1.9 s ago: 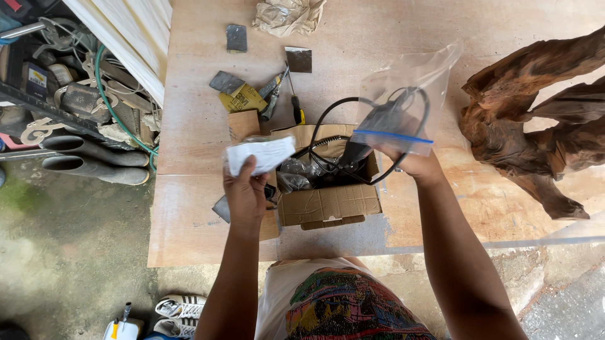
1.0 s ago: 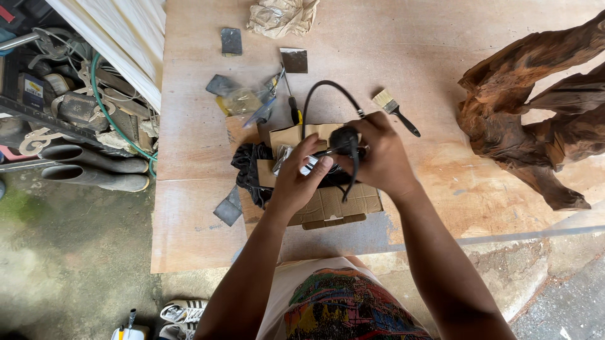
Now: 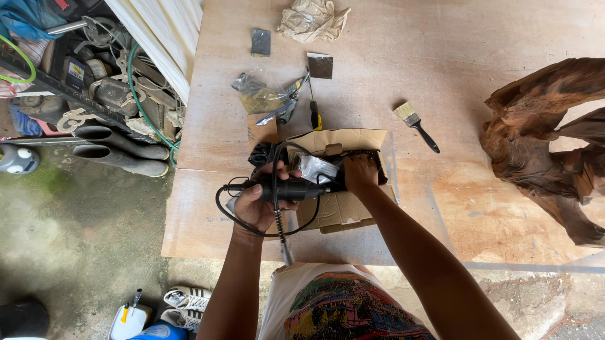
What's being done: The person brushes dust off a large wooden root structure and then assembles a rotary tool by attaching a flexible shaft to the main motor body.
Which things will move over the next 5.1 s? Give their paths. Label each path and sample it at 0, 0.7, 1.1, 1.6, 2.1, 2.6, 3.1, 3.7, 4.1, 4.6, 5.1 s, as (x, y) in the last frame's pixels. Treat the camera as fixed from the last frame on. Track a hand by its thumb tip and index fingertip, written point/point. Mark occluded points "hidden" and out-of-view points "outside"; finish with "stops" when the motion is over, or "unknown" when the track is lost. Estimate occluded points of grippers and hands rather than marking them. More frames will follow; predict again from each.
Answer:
black corded rotary tool: (288, 189) (293, 194) (294, 199) (299, 201) (308, 177) (308, 165) (288, 172) (395, 223) (420, 230) (424, 231) (430, 213)
black flexible shaft with metal coupling: (277, 161) (283, 159) (285, 165) (290, 165) (299, 156) (423, 198) (402, 219) (424, 209) (402, 193) (408, 192) (412, 174)
crumpled clear plastic wrap: (376, 169) (376, 169) (376, 169) (376, 169) (376, 169) (376, 169) (376, 169) (376, 169) (376, 169) (386, 156) (377, 147)
left hand: (262, 193)/(280, 169) (278, 200)/(290, 181) (281, 203)/(293, 185) (286, 204)/(296, 188) (294, 179)/(302, 165) (324, 149)/(318, 153) (245, 164)/(270, 163) (390, 246)/(415, 249) (367, 209)/(372, 191) (395, 174)/(381, 174) (390, 129)/(380, 150)
right hand: (347, 176)/(346, 171) (352, 168)/(349, 165) (355, 168)/(353, 165) (352, 169)/(350, 167) (369, 143)/(369, 142) (458, 102)/(449, 102) (410, 209)/(407, 201) (410, 210)/(402, 190) (436, 215)/(411, 207) (436, 217)/(418, 215) (439, 196)/(425, 195)

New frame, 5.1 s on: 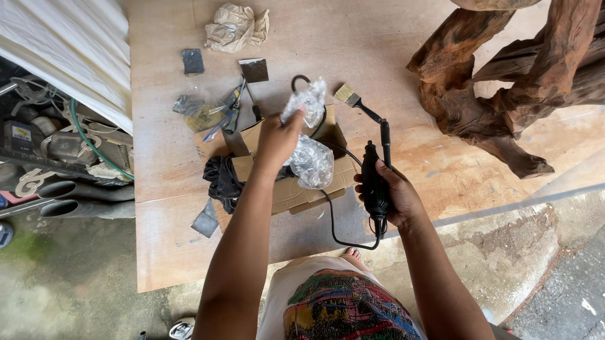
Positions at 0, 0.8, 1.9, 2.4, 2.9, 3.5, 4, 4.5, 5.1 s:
black corded rotary tool: (374, 186) (363, 187) (361, 196) (371, 197) (368, 203) (349, 201) (351, 211) (351, 208) (257, 207)
black flexible shaft with metal coupling: (350, 154) (325, 147) (335, 149) (344, 150) (348, 153) (341, 149) (349, 154) (346, 159) (344, 164)
crumpled clear plastic wrap: (308, 137) (242, 143) (216, 110) (263, 133) (295, 98) (311, 130) (330, 127) (325, 142) (307, 142)
left hand: (305, 117)/(305, 140) (238, 124)/(234, 137) (205, 104)/(214, 115) (266, 125)/(274, 113) (288, 81)/(296, 75) (306, 136)/(312, 128) (335, 143)/(327, 151) (329, 151)/(314, 146) (234, 178)/(256, 187)
right hand: (376, 168)/(368, 170) (362, 169)/(359, 167) (364, 178)/(365, 177) (377, 178)/(367, 182) (375, 184)/(366, 186) (351, 181)/(347, 181) (352, 191)/(349, 191) (361, 188)/(349, 184) (325, 188)/(321, 186)

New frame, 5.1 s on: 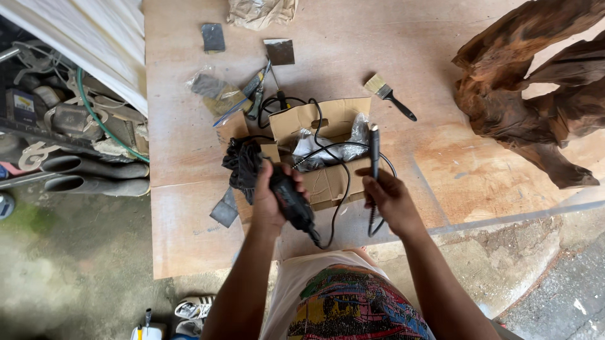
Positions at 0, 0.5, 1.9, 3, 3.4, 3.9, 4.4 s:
black corded rotary tool: (291, 200) (230, 219) (256, 178) (316, 198) (322, 208) (310, 221) (306, 223)
black flexible shaft with metal coupling: (386, 161) (408, 173) (393, 238) (408, 191) (405, 182) (393, 165) (398, 172)
left hand: (269, 167)/(290, 178) (205, 197)/(217, 201) (274, 185)/(272, 181) (338, 211)/(343, 189) (345, 226)/(343, 195) (326, 198)/(337, 196) (323, 194)/(334, 193)
right hand: (364, 185)/(357, 182) (332, 172)/(333, 162) (354, 159)/(341, 154) (358, 177)/(337, 180) (370, 180)/(360, 174) (376, 169)/(364, 165) (369, 162)/(359, 165)

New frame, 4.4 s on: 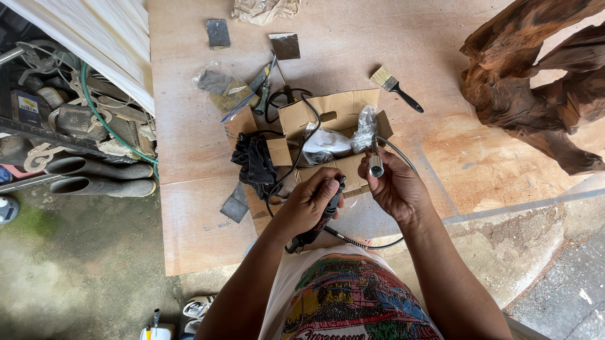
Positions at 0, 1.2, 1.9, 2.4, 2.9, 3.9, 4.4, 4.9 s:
black corded rotary tool: (320, 215) (320, 224) (319, 228) (325, 229) (309, 213) (286, 196) (299, 198) (301, 192)
black flexible shaft with metal coupling: (408, 162) (417, 176) (419, 180) (417, 174) (423, 171) (413, 177) (414, 183) (434, 177)
left hand: (335, 186)/(346, 185) (330, 193)/(348, 193) (331, 194)/(346, 200) (341, 195)/(356, 202) (339, 204)/(325, 187) (310, 195)/(304, 184) (327, 203)/(320, 191) (326, 196)/(322, 183)
right hand: (379, 154)/(369, 157) (369, 163)/(358, 162) (370, 163)/(358, 161) (374, 158)/(360, 158) (359, 172)/(356, 161) (370, 157)/(361, 158) (360, 168)/(353, 167) (348, 180)/(346, 172)

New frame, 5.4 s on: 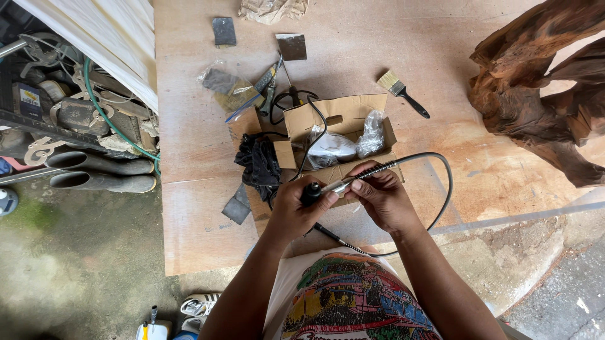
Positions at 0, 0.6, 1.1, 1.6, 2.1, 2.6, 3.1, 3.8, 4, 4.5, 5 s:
black corded rotary tool: (311, 195) (329, 214) (329, 222) (332, 219) (332, 228) (332, 229) (325, 233) (331, 214) (328, 233) (335, 215) (326, 224)
black flexible shaft with metal coupling: (450, 185) (424, 184) (424, 183) (419, 180) (418, 182) (419, 184) (419, 185) (421, 187) (421, 186) (420, 184) (415, 180)
left hand: (333, 199)/(329, 202) (347, 219)/(342, 213) (352, 229)/(347, 214) (340, 202)/(353, 201) (344, 204)/(360, 205) (346, 207)/(358, 204) (347, 206)/(356, 205) (354, 220)/(349, 210) (341, 216)/(352, 216) (349, 218)/(351, 223) (350, 213)/(361, 212)
right hand: (353, 188)/(351, 180) (379, 176)/(367, 166) (380, 181)/(366, 170) (384, 171)/(367, 166) (383, 172)/(360, 167) (383, 172)/(359, 168) (384, 171)/(362, 169) (379, 170)/(368, 175) stops

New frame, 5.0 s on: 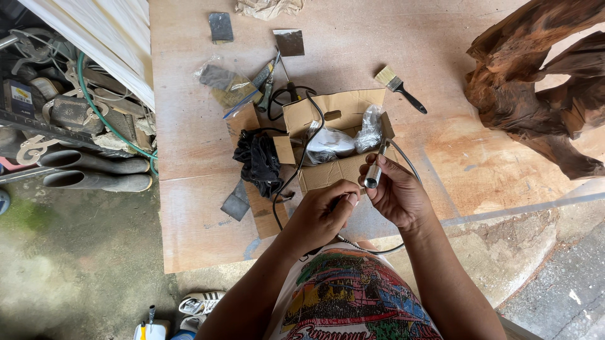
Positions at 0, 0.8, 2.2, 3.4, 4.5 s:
black flexible shaft with metal coupling: (415, 173) (419, 178) (390, 145) (409, 170) (407, 162)
left hand: (352, 205)/(363, 204) (341, 192)/(344, 192) (349, 176)/(352, 187) (352, 201)/(357, 188) (351, 200)/(356, 187)
right hand: (381, 164)/(369, 165) (370, 157)/(359, 160) (367, 144)/(355, 145) (361, 155)/(351, 151) (363, 157)/(355, 149)

